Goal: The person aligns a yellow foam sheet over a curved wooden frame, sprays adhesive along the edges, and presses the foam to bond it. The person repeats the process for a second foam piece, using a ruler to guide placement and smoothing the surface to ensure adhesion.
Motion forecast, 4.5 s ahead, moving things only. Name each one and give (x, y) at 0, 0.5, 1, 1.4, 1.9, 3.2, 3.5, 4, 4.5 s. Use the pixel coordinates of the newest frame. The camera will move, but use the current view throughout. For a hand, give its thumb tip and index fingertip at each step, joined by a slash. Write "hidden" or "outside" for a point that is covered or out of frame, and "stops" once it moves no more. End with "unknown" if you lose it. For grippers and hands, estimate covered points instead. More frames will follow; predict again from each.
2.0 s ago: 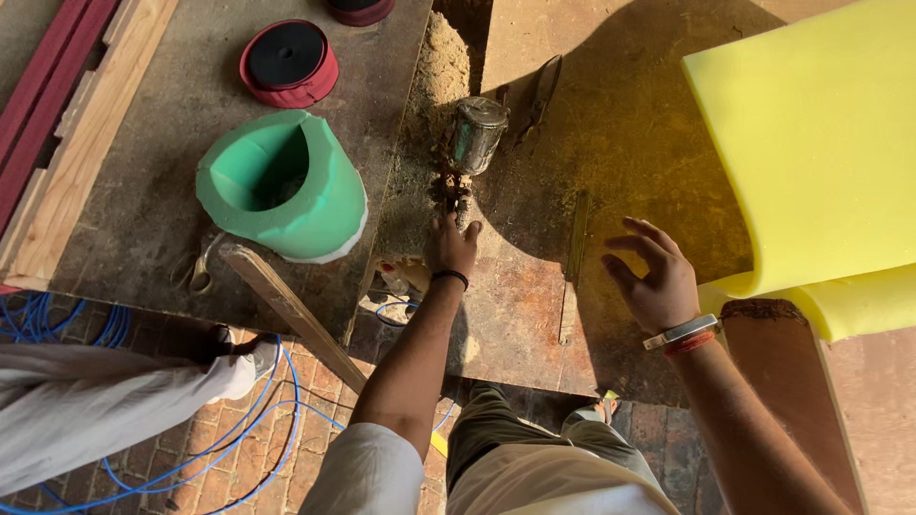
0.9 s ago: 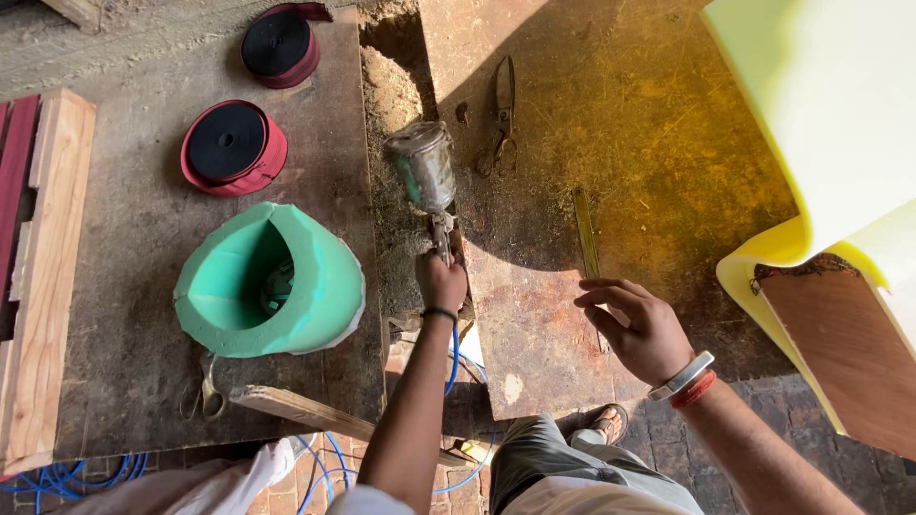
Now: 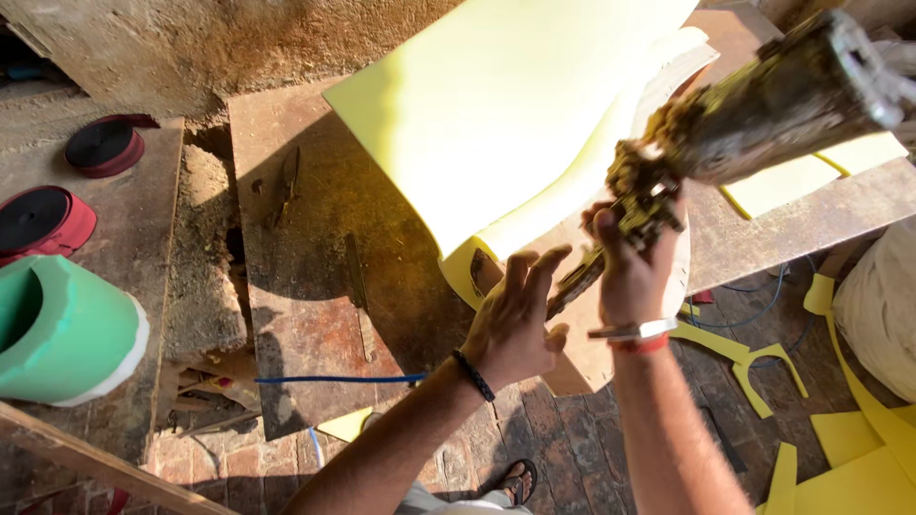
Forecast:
glue-crusted metal spray gun: (687, 150) (720, 127) (717, 113) (773, 19) outside (765, 49) (693, 79) (613, 128) (673, 159)
blue air hose: (394, 379) (530, 328) (599, 303) (674, 232) (717, 222) (686, 258) (661, 285) (598, 331) (586, 354)
left hand: (561, 316)/(560, 271) (477, 324)/(463, 322) (551, 301)/(534, 297) (624, 249)/(607, 252) (671, 249)/(647, 248) (618, 275)/(594, 275) (597, 300)/(570, 292) (534, 337)/(512, 323) (527, 347)/(505, 328)
right hand: (600, 218)/(664, 162) (695, 180)/(695, 180) (711, 167)/(707, 159) (755, 80)/(752, 73) (770, 52)/(771, 35) (767, 103)/(764, 103) (706, 130)/(700, 130) (632, 185)/(619, 173) (679, 219)/(670, 200)

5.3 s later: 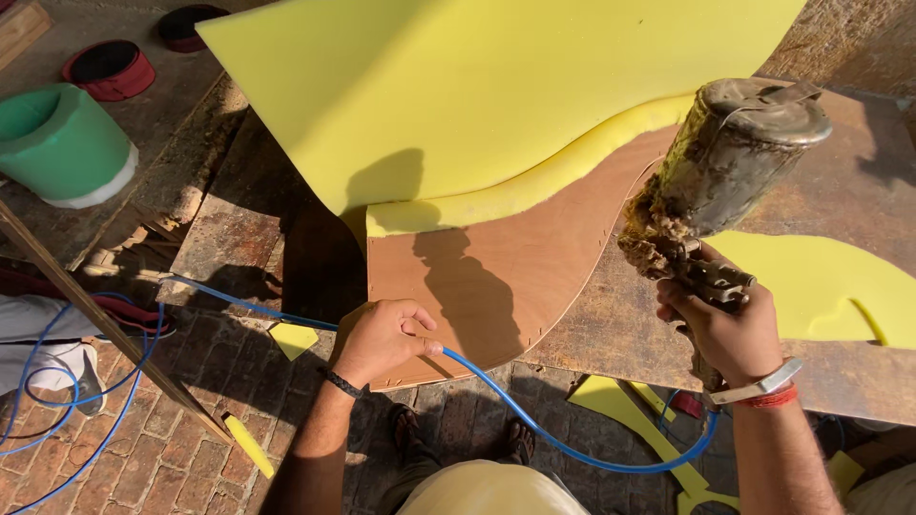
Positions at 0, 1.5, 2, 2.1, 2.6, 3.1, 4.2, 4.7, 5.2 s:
glue-crusted metal spray gun: (694, 217) (892, 171) outside outside (890, 186) (823, 205) (779, 366) (720, 415) (686, 426)
blue air hose: (487, 381) (602, 361) (614, 356) (617, 351) (606, 374) (562, 403) (434, 481) (445, 500) (434, 511)
left hand: (436, 349)/(423, 328) (544, 334)/(523, 322) (551, 330)/(531, 319) (554, 329)/(534, 318) (547, 344)/(528, 328) (502, 378)/(482, 354) (384, 432)/(375, 409) (405, 443)/(395, 414) (392, 454)/(382, 424)
right hand: (667, 284)/(675, 265) (847, 226)/(850, 215) (882, 225)/(905, 196) (890, 220)/(910, 194) (845, 248)/(845, 236) (780, 268)/(783, 252) (709, 419)/(718, 400) (671, 483)/(684, 447) (645, 493)/(655, 462)

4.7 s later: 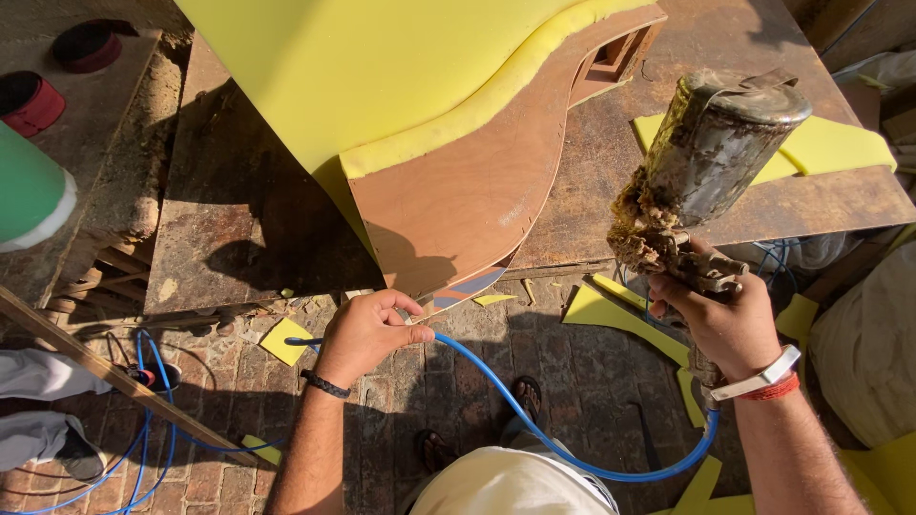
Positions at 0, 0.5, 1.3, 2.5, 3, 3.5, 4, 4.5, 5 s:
glue-crusted metal spray gun: (683, 212) (659, 229) (527, 233) (661, 193) (669, 184) (627, 189) (579, 232) (606, 224) (646, 213)
blue air hose: (481, 366) (474, 377) (393, 418) (457, 372) (473, 361) (451, 367) (445, 382) (441, 381) (467, 368)
left hand: (432, 336)/(414, 319) (422, 348)/(405, 331) (340, 391)/(326, 370) (401, 346)/(385, 329) (414, 336)/(396, 319) (394, 340)/(379, 324) (389, 357)/(370, 337) (391, 354)/(373, 335) (414, 338)/(395, 317)
right hand: (660, 280)/(662, 252) (642, 294)/(644, 271) (522, 306)/(525, 296) (643, 257)/(654, 227) (650, 254)/(656, 223) (610, 257)/(610, 248) (582, 302)/(581, 295) (601, 291)/(600, 283) (637, 278)/(637, 263)

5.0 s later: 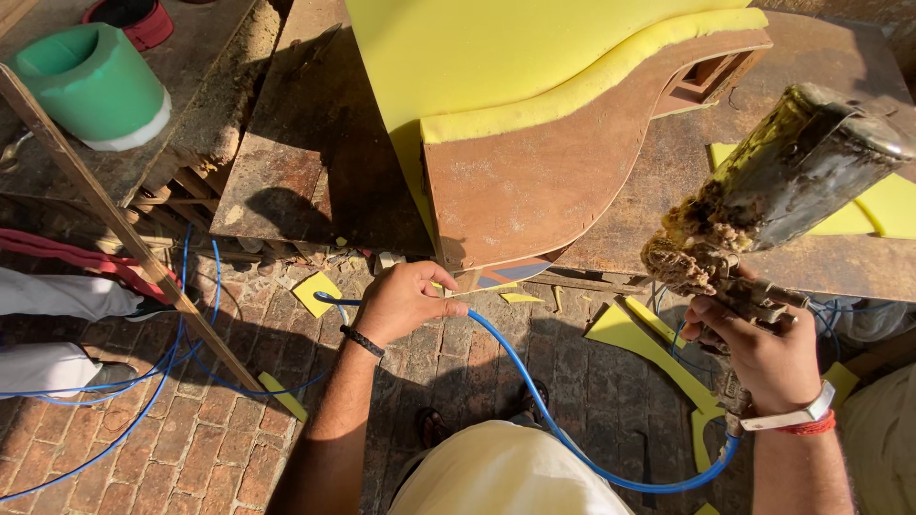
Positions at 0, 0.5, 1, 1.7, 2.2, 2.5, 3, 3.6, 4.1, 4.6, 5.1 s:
glue-crusted metal spray gun: (730, 236) (676, 236) (684, 187) (814, 153) outside outside outside (683, 69) (512, 150) (532, 171) (498, 209)
blue air hose: (511, 351) (518, 341) (507, 329) (540, 316) (578, 295) (620, 271) (619, 264) (497, 294) (369, 324) (370, 317) (359, 315)
left hand: (465, 311)/(449, 288) (475, 307)/(458, 285) (466, 302)/(448, 280) (493, 286)/(476, 271) (510, 275)/(495, 259) (549, 258)/(530, 244) (549, 251)/(528, 243) (439, 272)/(423, 260) (310, 294)/(304, 281) (324, 281)/(322, 266) (329, 264)/(332, 251)
right hand: (705, 299)/(707, 285) (666, 304)/(666, 293) (658, 263)/(656, 251) (749, 221)/(764, 191) (822, 149)/(840, 124) (895, 109)/(912, 91) (882, 96)/(890, 84) (658, 154)/(656, 156) (543, 223)/(544, 218) (564, 257)/(569, 254) (539, 302)/(552, 287)

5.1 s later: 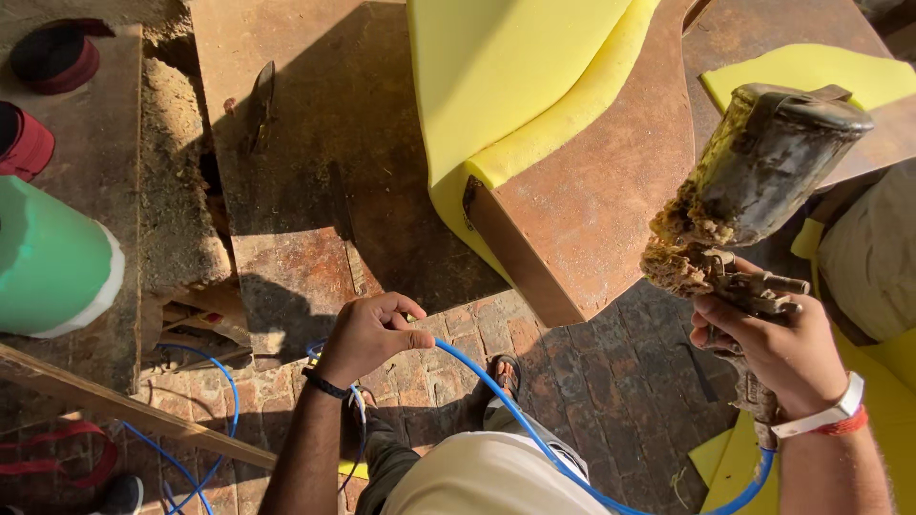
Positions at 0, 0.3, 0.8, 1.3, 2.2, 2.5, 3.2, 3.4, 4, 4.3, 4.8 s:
glue-crusted metal spray gun: (720, 235) (762, 241) (570, 284) (208, 198) (227, 170) (216, 182) stops
blue air hose: (481, 373) (415, 366) (349, 417) (272, 376) (230, 332) (230, 332) hidden hidden hidden hidden hidden
large yellow foam sheet: (508, 72) (508, 72) (508, 72) (508, 72) (508, 72) (508, 72) (577, 17) (562, 12) (550, 43) (639, 136) (667, 160)
left hand: (429, 338)/(416, 320) (349, 328)/(347, 318) (318, 347)/(325, 319) (225, 384)/(228, 373) (227, 415)/(234, 405) (257, 359)/(264, 348) (448, 82)/(461, 97) (472, 65)/(474, 67) (578, 96)/(587, 63) (613, 148)/(636, 107) (605, 187)/(631, 144)
right hand: (705, 294)/(702, 272) (708, 277)/(731, 249) (556, 316)/(578, 285) (230, 233)/(257, 200) (246, 213)/(286, 176) (327, 288)/(346, 260) (706, 352)/(720, 344) (741, 312)/(739, 306) (782, 289)/(738, 296) (774, 303)/(725, 309) (751, 302)/(706, 298)

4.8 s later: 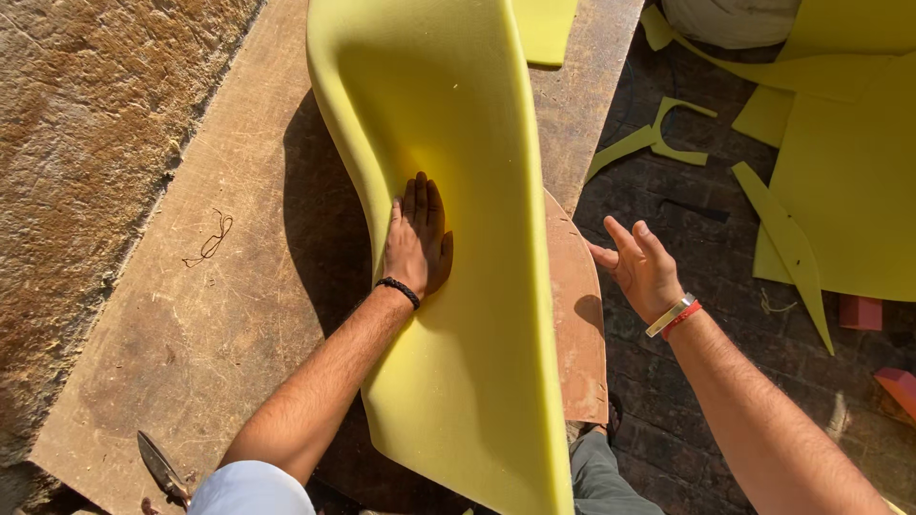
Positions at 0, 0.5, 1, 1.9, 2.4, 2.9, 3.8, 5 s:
large yellow foam sheet: (451, 215) (473, 195) (489, 184) (485, 227) (458, 208) (452, 189) (420, 83) (378, 19)
left hand: (445, 235)/(424, 186) (558, 279)/(521, 228) (583, 293)/(568, 219) (578, 276)/(557, 225) (568, 279)/(542, 251) (425, 227)/(359, 220) (390, 147)/(323, 137) (339, 62)/(280, 79)
right hand: (638, 225)/(609, 223) (628, 222)/(596, 221) (608, 243)/(612, 227) (578, 344)/(583, 323) (477, 275)/(454, 233) (480, 270)/(455, 216) (478, 98)/(473, 102) outside

